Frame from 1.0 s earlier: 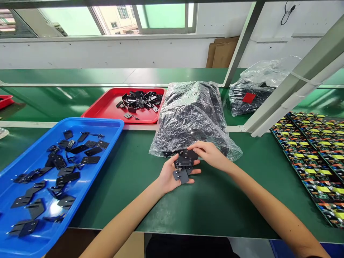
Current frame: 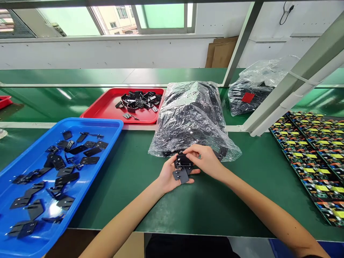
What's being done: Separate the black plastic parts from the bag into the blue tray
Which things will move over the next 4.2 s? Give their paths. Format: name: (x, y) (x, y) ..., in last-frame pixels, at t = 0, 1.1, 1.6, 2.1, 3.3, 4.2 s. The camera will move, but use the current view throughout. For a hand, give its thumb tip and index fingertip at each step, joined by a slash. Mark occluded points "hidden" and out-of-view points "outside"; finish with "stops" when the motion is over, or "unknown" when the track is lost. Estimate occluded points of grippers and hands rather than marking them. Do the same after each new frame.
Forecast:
black plastic plate with prongs: hidden hidden (210, 153) (193, 153) (188, 160) (190, 167)
left hand: (179, 155)/(192, 158) (174, 152)/(190, 149) (175, 152)/(190, 151) (172, 150)/(187, 149) (172, 150)/(185, 148) (176, 152)/(189, 151)
right hand: (189, 154)/(184, 155) (212, 153)/(211, 150) (208, 146)/(206, 149) (197, 149)/(191, 146) (195, 154)/(191, 157) (192, 157)/(190, 159)

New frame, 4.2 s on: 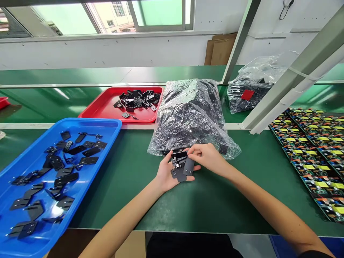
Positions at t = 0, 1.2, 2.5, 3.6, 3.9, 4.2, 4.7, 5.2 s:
handful of black plastic parts: (180, 166) (180, 163) (178, 163) (180, 164) (178, 162) (173, 158) stops
left hand: (175, 151)/(188, 150) (171, 149)/(185, 146) (171, 149)/(185, 148) (173, 151)/(186, 150) (170, 150)/(183, 147) (165, 148)/(177, 141) stops
right hand: (191, 156)/(189, 158) (226, 151)/(219, 151) (194, 151)/(190, 153) (189, 155)/(182, 157) (192, 150)/(187, 150) (197, 153)/(197, 146) (194, 150)/(196, 148) (201, 138)/(204, 145)

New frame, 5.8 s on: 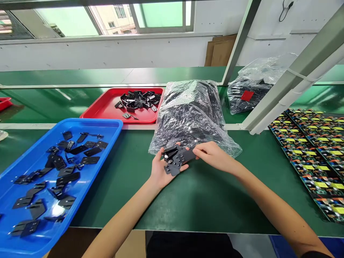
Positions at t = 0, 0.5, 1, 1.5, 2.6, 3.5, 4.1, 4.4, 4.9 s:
black plastic plate with prongs: (188, 156) (188, 157) (184, 161) (173, 167) (184, 221) stops
black plastic plate with prongs: hidden hidden hidden hidden (194, 147) (191, 146) (189, 149) (185, 154) hidden
left hand: (167, 148)/(180, 143) (165, 147)/(178, 142) (167, 148)/(179, 143) (166, 148)/(177, 142) stops
right hand: (195, 150)/(199, 161) (195, 154)/(199, 165) (192, 158)/(195, 168) (192, 151)/(198, 163) (193, 149)/(196, 143) (195, 143)/(196, 146) (193, 146)/(192, 148) (187, 153)/(188, 156) (176, 221)/(178, 200)

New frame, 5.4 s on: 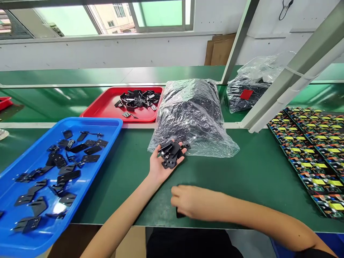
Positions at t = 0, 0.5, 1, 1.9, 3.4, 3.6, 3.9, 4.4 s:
handful of black plastic parts: (171, 154) (173, 156) (173, 156) (175, 158) (57, 158) (56, 166) hidden hidden
black plastic plate with prongs: (180, 213) (189, 147) (180, 150) hidden hidden hidden hidden hidden
left hand: (164, 145)/(174, 140) (166, 146)/(178, 142) (166, 146)/(177, 142) (168, 148)/(178, 144) (17, 138)/(25, 136) (65, 130)/(66, 125) (169, 144)/(174, 140) (179, 151)/(192, 154)
right hand: (181, 207)/(180, 208) (194, 146)/(189, 143) (191, 150)/(186, 155) (187, 154)/(180, 150) (184, 159)/(184, 155) (186, 159)/(187, 159) (193, 152)/(195, 155) (189, 169)/(188, 169)

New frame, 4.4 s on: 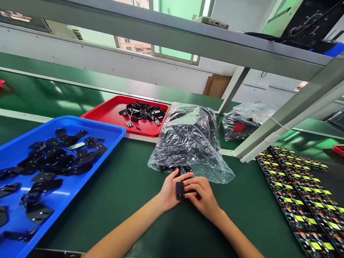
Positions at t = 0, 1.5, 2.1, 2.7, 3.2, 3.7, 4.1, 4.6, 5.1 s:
small handful of black plastic parts: (180, 191) (182, 178) (179, 176) (181, 177) (184, 176) (182, 174) (176, 174) (178, 177) (182, 181)
left hand: (181, 170)/(193, 175) (185, 176)/(191, 171) (177, 163)/(188, 166) (177, 164)/(191, 168) (177, 163)/(190, 167) (176, 163)/(189, 165) (174, 163)/(184, 162) (177, 165)/(187, 165) (181, 168)/(193, 171)
right hand: (189, 191)/(188, 191) (199, 175)/(194, 174) (199, 173)/(195, 174) (196, 182)/(191, 179) (209, 171)/(206, 170) (210, 169)/(209, 161) (211, 169)/(209, 163) (203, 174)/(201, 171) (196, 179)/(196, 172)

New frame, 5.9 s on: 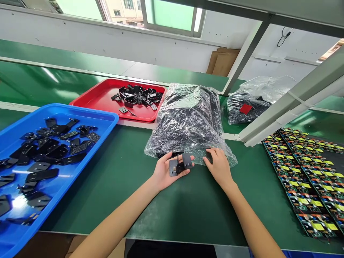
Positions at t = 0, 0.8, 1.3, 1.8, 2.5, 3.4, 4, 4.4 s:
small handful of black plastic parts: (180, 165) (178, 163) (180, 165) (181, 172) (179, 166) (183, 175) (177, 169) (178, 167)
black plastic plate with prongs: hidden (194, 199) (194, 199) (194, 199) (194, 199) (193, 177) hidden hidden
left hand: (174, 152)/(189, 155) (173, 152)/(188, 154) (177, 153)/(190, 157) (183, 158)/(192, 165) (173, 150)/(189, 152) (184, 160)/(195, 164) (178, 158)/(187, 157) (176, 156)/(186, 154)
right hand: (205, 156)/(206, 151) (208, 156)/(206, 149) (204, 156)/(202, 157) (192, 165)/(188, 162) (192, 191)/(198, 186) (195, 170)/(192, 168) (200, 169)/(196, 167) (201, 158)/(200, 153)

